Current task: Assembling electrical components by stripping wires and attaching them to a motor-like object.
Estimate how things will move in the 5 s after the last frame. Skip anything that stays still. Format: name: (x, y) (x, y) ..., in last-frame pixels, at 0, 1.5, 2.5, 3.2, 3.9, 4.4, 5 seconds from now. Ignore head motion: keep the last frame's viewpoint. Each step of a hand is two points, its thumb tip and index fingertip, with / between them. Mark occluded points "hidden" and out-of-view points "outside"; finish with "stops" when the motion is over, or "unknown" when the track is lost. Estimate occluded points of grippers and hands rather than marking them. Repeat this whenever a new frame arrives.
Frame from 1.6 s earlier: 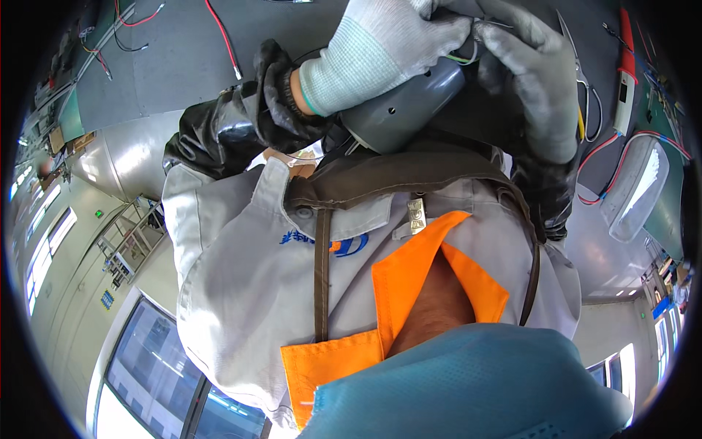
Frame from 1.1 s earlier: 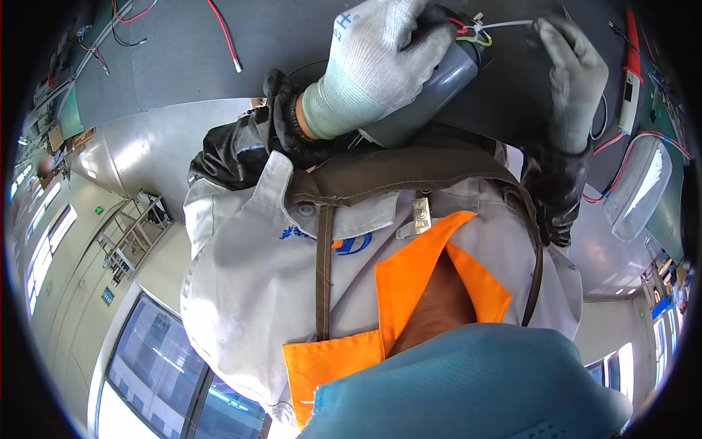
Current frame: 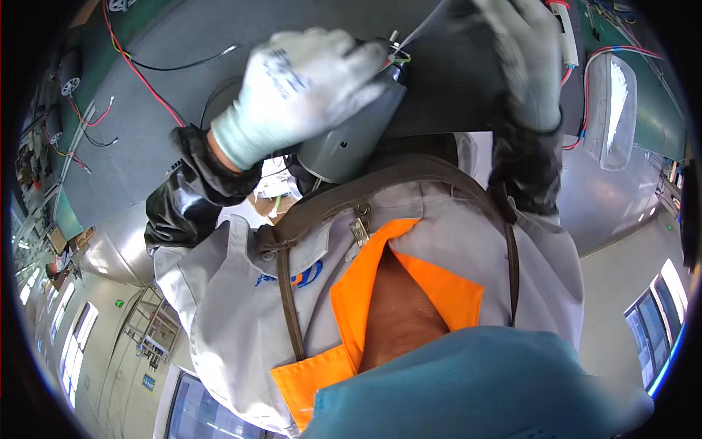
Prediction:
grey cylindrical motor with wires: (353, 126) (337, 120) hidden hidden hidden hidden hidden
red and white test probe: (566, 27) (566, 27) (566, 27) (566, 27) (566, 27) (566, 27) outside
blue test cable with clip: outside outside outside (569, 133) (543, 158) (535, 41) (544, 76)
left hand: (371, 77)/(372, 48) (337, 139)/(330, 72) (311, 139)/(323, 136) outside outside outside (367, 2)/outside
right hand: outside (433, 101)/(429, 90) (450, 39)/(445, 34) (488, 36)/outside (449, 37)/outside (507, 22)/outside outside

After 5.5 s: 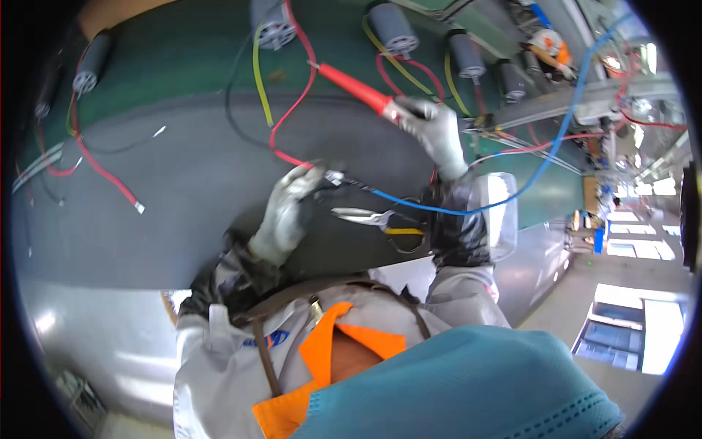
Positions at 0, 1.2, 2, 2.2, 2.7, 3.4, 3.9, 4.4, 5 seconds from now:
grey cylindrical motor with wires: (392, 27) (392, 27) (346, 52) (332, 60) (304, 80) (310, 244) (300, 222) (305, 218) (315, 231)
scissors with yellow handle: (382, 219) (403, 224) (417, 213) (421, 210) (429, 203) stops
red and white test probe: (373, 99) hidden (454, 155) stops
blue test cable with clip: (461, 211) hidden (435, 150) stops
left hand: (312, 171)/(326, 166) (376, 234)/(372, 224) (304, 84)/(305, 80) (300, 81)/(300, 77) (271, 72)/(263, 51) (236, 183)/(248, 192) (287, 171)/(262, 196) (274, 167)/(264, 166) (292, 189)/(271, 192)
right hand: (402, 119)/(403, 100) (402, 34)/(419, 22) (359, 28)/(377, 12) (340, 29)/(354, 13) (305, 86)/(331, 55) (319, 191)/(321, 177) (205, 332)/(186, 316) (502, 185)/(507, 181) (506, 186)/(507, 177)

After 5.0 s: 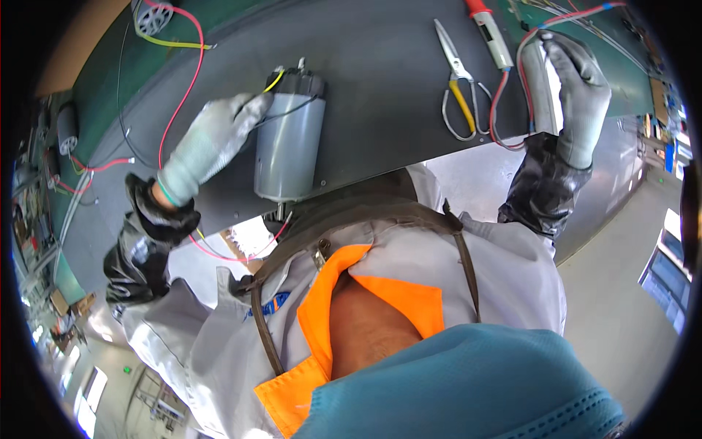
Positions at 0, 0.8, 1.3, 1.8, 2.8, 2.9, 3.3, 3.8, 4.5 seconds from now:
grey cylindrical motor with wires: (290, 140) (287, 152) (276, 164) (289, 157) (313, 158) (317, 158) (335, 154) (330, 154) (335, 154)
white zip tie: hidden (403, 51) (269, 128) (265, 119) (313, 89) (317, 93) (359, 73) (335, 73) (349, 76)
left hand: (266, 104)/(255, 116) (264, 103)/(257, 131) (252, 102)/(252, 143) (262, 99)/(271, 103) (308, 89)/(311, 79) (315, 98)/(317, 87) (318, 105)/(316, 71) (326, 104)/(320, 92) (316, 130)/(318, 104)
right hand: (554, 45)/(552, 34) (465, 16)/(467, 4) (324, 120)/(320, 101) (303, 88)/(293, 74) (316, 77)/(309, 71) (323, 69)/(321, 64) (390, 52)/(383, 47) (359, 14)/(346, 22) (355, 17)/(354, 22)

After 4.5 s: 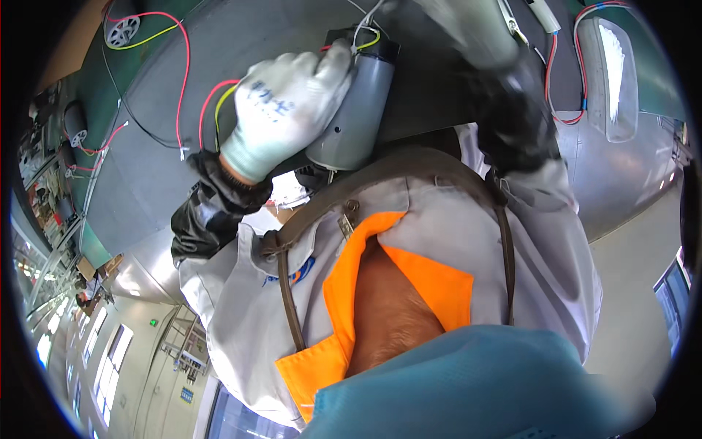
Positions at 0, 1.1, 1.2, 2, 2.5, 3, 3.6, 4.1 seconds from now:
grey cylindrical motor with wires: (356, 110) (286, 178) (303, 151) hidden hidden hidden hidden hidden
scissors with yellow handle: (512, 27) (432, 54) (450, 41) (480, 5) stops
blue test cable with clip: outside outside outside outside outside (506, 76) (505, 146) (490, 148)
white zip tie: (367, 20) (341, 54) (341, 54) hidden hidden hidden hidden hidden
left hand: (333, 83)/(332, 53) (260, 36)/outside (275, 19)/outside outside (219, 170)/(233, 152) (265, 74)/(291, 57) (281, 46)/(301, 28) (285, 39)/(316, 22)
right hand: outside (439, 87)/(423, 31) (456, 73)/(448, 24) (270, 10)/outside outside (362, 91)/(331, 75) (366, 53)/(342, 10) (359, 51)/(332, 9)

